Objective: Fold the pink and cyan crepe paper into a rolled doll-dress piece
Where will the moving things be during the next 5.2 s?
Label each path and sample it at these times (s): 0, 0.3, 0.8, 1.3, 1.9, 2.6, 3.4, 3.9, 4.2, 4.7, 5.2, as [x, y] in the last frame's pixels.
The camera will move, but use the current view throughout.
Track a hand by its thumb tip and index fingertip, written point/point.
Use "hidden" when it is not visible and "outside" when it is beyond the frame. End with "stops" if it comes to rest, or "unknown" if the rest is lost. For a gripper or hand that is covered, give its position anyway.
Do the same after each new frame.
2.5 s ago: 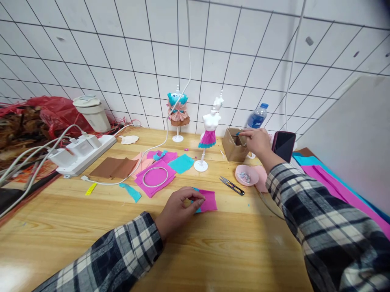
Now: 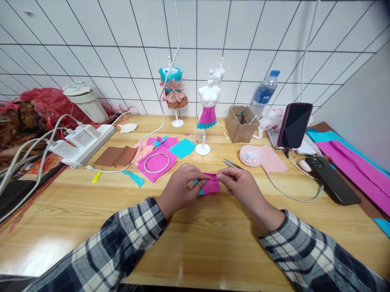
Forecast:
pink and cyan crepe paper piece: [208, 183] [208, 184] [200, 202] [197, 205] [196, 204] [199, 204] [204, 206] [204, 198] stops
left hand: [207, 180]/[211, 180] [212, 176]/[212, 172] [208, 188]/[212, 189] [206, 194]/[209, 195] [207, 194]/[210, 194] [208, 193]/[209, 192] [210, 190]/[211, 192] [204, 189]/[207, 187] [200, 187]/[202, 188] stops
right hand: [216, 175]/[216, 179] [226, 172]/[221, 173] [224, 186]/[217, 183] [220, 196]/[210, 195] [220, 195]/[211, 193] [220, 192]/[211, 191] [216, 190]/[214, 190] [218, 189]/[218, 190] [219, 186]/[216, 184] [221, 189]/[215, 189] [220, 190]/[215, 191]

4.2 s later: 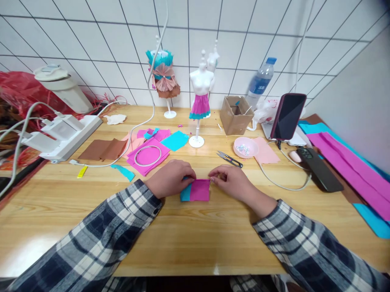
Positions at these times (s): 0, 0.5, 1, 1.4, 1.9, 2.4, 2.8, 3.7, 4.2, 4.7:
pink and cyan crepe paper piece: [196, 190] [196, 190] [196, 191] [197, 192] [196, 191] [196, 191] [195, 187] [195, 164] [198, 172] [198, 172]
left hand: [192, 180]/[194, 181] [195, 180]/[195, 182] [193, 181]/[195, 183] [186, 183]/[193, 184] [182, 186]/[191, 186] [186, 183]/[193, 180] [191, 183]/[191, 180] [186, 167]/[192, 167] [194, 179]/[193, 182] [193, 177]/[193, 182]
right hand: [212, 178]/[209, 177] [213, 181]/[208, 181] [213, 182]/[207, 184] [216, 185]/[207, 186] [222, 181]/[211, 179] [212, 184]/[210, 185] [212, 181]/[210, 182] [213, 169]/[207, 168] [210, 180]/[208, 179] [207, 180]/[205, 179]

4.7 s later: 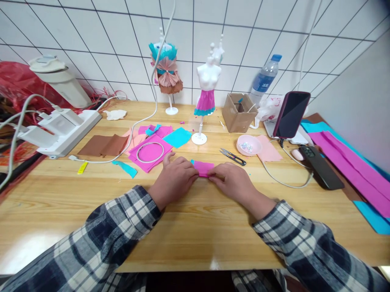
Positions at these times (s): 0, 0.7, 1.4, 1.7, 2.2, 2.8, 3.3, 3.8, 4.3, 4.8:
left hand: [196, 174]/[196, 179] [197, 169]/[195, 170] [197, 170]/[197, 165] [198, 169]/[197, 167] [200, 186]/[205, 173] [202, 188]/[205, 174] [201, 181]/[203, 174] [199, 178]/[200, 171] [196, 173]/[197, 175] [193, 174]/[194, 176]
right hand: [211, 177]/[208, 176] [213, 176]/[212, 172] [213, 176]/[214, 168] [209, 183]/[201, 169] [210, 184]/[202, 172] [218, 188]/[210, 178] [217, 182]/[213, 167] [216, 174]/[215, 176] [214, 175]/[213, 175] [210, 178]/[208, 166]

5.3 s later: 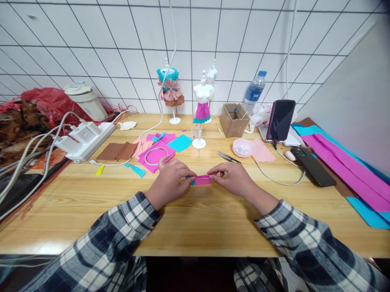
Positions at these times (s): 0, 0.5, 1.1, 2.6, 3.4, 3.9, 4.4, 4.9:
pink and cyan crepe paper piece: [200, 180] [203, 173] [201, 171] [201, 172] [200, 171] [200, 173] [201, 174] [201, 170]
left hand: [194, 177]/[195, 179] [195, 169]/[197, 170] [191, 168]/[194, 169] [192, 174]/[194, 176] [193, 170]/[195, 171] [192, 167]/[194, 169] [195, 169]/[196, 170] [199, 166]/[199, 167]
right hand: [212, 176]/[207, 175] [210, 165]/[208, 166] [211, 166]/[209, 166] [221, 167]/[210, 164] [209, 169]/[207, 166] [210, 169]/[208, 168] [212, 168]/[209, 168] [209, 162]/[208, 165]

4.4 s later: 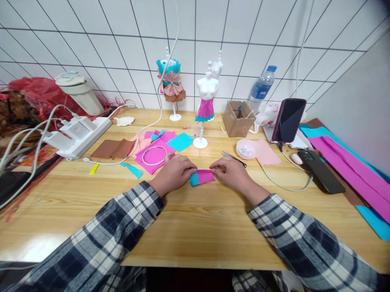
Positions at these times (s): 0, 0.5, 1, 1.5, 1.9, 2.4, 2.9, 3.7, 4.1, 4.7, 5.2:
pink and cyan crepe paper piece: [202, 177] [202, 172] [199, 174] [199, 177] [201, 180] [200, 182] [202, 177] [199, 168] stops
thin white tape roll: [155, 155] [155, 155] [155, 155] [155, 155] [155, 155] [155, 155] [155, 155] [155, 156] [188, 160] [193, 166] [193, 170]
left hand: [196, 170]/[196, 171] [200, 167]/[200, 169] [198, 166]/[201, 166] [199, 167]/[201, 168] [201, 171]/[203, 172] [199, 174]/[201, 176] [193, 172]/[194, 173] [149, 164]/[151, 164] [185, 170]/[190, 163] [197, 184]/[205, 176] [197, 185]/[199, 182]
right hand: [214, 170]/[211, 169] [211, 164]/[209, 166] [207, 172]/[206, 172] [207, 171]/[205, 169] [207, 170]/[206, 170] [210, 172]/[207, 172] [212, 169]/[211, 171] [221, 163]/[218, 161] [210, 168]/[211, 154] [204, 177]/[207, 176] [207, 177]/[205, 177]

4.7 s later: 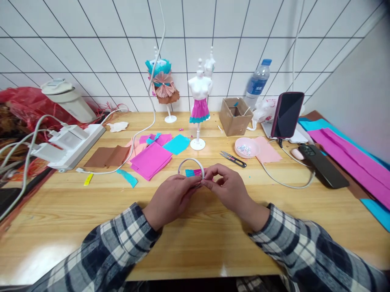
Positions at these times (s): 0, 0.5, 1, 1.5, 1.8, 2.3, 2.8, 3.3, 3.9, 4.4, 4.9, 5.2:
pink and cyan crepe paper piece: [194, 174] [194, 174] [194, 174] [194, 174] [200, 178] [198, 176] [200, 176] [199, 179] stops
thin white tape roll: [191, 173] [190, 177] [194, 195] [149, 160] stops
left hand: [196, 190]/[204, 181] [196, 193]/[198, 188] [197, 200]/[196, 209] [156, 165]/[157, 159] [199, 176]/[195, 175] [204, 182]/[202, 187] [205, 182]/[208, 184] [205, 182]/[206, 185] [202, 182]/[205, 185] [204, 186]/[207, 187] [202, 183]/[205, 189] [205, 188]/[207, 190]
right hand: [202, 183]/[205, 181] [206, 183]/[204, 184] [206, 206]/[200, 213] [216, 169]/[214, 171] [208, 176]/[206, 179] [205, 181]/[204, 183] [210, 181]/[206, 179] [209, 183]/[207, 183] [207, 183]/[203, 180] [209, 183]/[207, 185] [207, 184]/[204, 184] [209, 184]/[209, 187]

